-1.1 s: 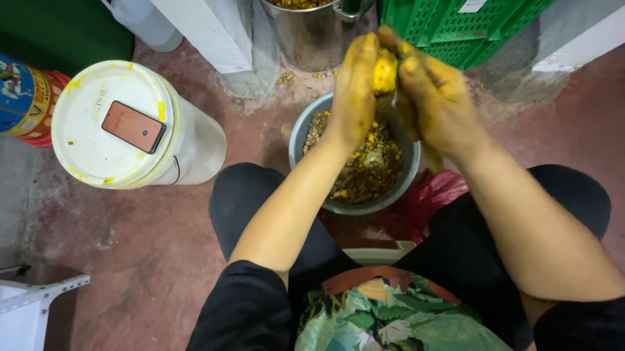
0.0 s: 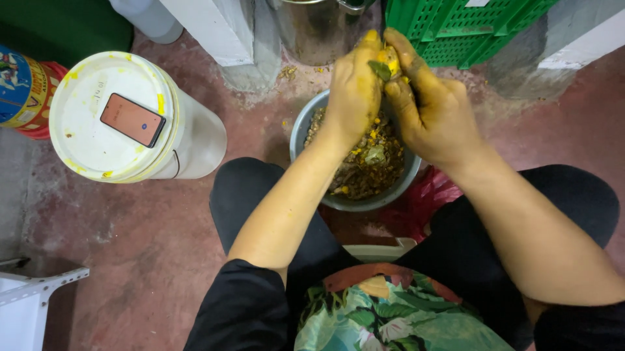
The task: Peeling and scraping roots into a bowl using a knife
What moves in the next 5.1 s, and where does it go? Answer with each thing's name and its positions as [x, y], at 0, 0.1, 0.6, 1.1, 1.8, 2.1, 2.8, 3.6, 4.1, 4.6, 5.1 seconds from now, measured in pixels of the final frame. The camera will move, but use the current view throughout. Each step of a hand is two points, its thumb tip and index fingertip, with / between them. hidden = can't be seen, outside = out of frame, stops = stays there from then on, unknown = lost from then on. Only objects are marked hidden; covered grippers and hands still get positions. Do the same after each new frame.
yellow turmeric root: [390, 61] [391, 60] [379, 58] [387, 60] [384, 70] [390, 66] [370, 47] [369, 36] [376, 69] [381, 80] [382, 73]
knife with wooden handle: [389, 80] [389, 75] [405, 63] [389, 80] [419, 74] [393, 80] [462, 125] [420, 64] [385, 97] [381, 104] [384, 87]
left hand: [372, 37]/[379, 76] [369, 36]/[382, 73] [360, 16]/[393, 62] [370, 34]/[365, 74] [370, 37]/[381, 85] [367, 41]/[368, 78] [397, 58]/[359, 11] [362, 54]/[390, 3] [353, 19]/[376, 69] [371, 56]/[364, 75] [361, 48]/[368, 71]
right hand: [392, 83]/[394, 35] [391, 79]/[396, 34] [413, 73]/[414, 17] [394, 87]/[397, 33] [422, 60]/[414, 18] [398, 87]/[395, 41] [435, 72]/[404, 52] [424, 75]/[421, 19] [390, 108]/[401, 31] [387, 113]/[386, 50] [386, 94]/[385, 54]

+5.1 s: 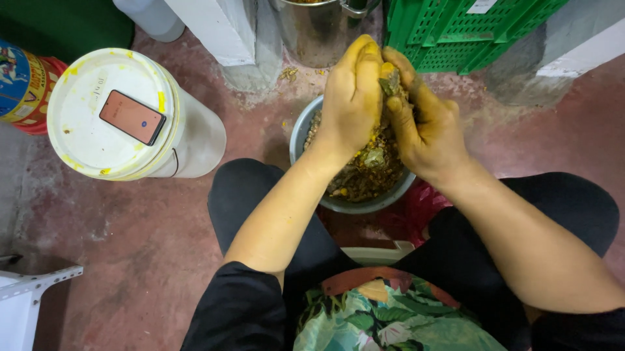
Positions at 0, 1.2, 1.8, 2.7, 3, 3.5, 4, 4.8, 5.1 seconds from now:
yellow turmeric root: [388, 76] [381, 75] [387, 78] [388, 84] [390, 74] [390, 67] [399, 70] [365, 48] [361, 47]
knife with wooden handle: [390, 90] [388, 98] [389, 90] [387, 104] [390, 82] [394, 90] [411, 107] [437, 133] [413, 88]
left hand: [368, 50]/[374, 73] [381, 36]/[387, 50] [378, 53]/[391, 82] [386, 52]/[374, 81] [377, 51]/[385, 82] [374, 25]/[385, 78] [388, 48]/[407, 75] [351, 16]/[372, 47] [350, 17]/[371, 42]
right hand: [391, 96]/[391, 56] [395, 108]/[403, 43] [392, 97]/[391, 52] [395, 114]/[396, 50] [392, 88]/[391, 46] [398, 99]/[406, 37] [405, 68]/[392, 44] [417, 69]/[398, 45] [394, 88]/[409, 69]

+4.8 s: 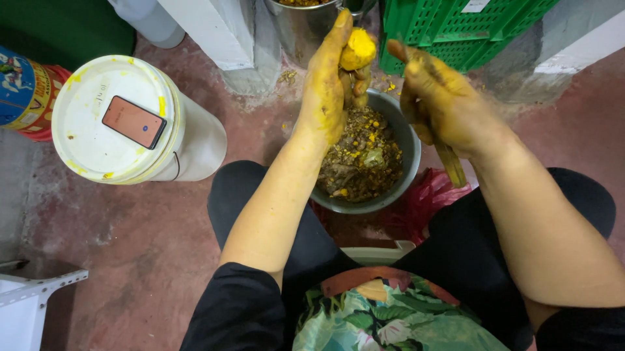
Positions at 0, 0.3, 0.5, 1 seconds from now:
knife with wooden handle: [432, 132] [407, 87] [403, 92] [399, 117]
right hand: [410, 69]/[391, 45] [388, 88]/[403, 69] [393, 104]/[411, 81] [385, 119]/[390, 84]

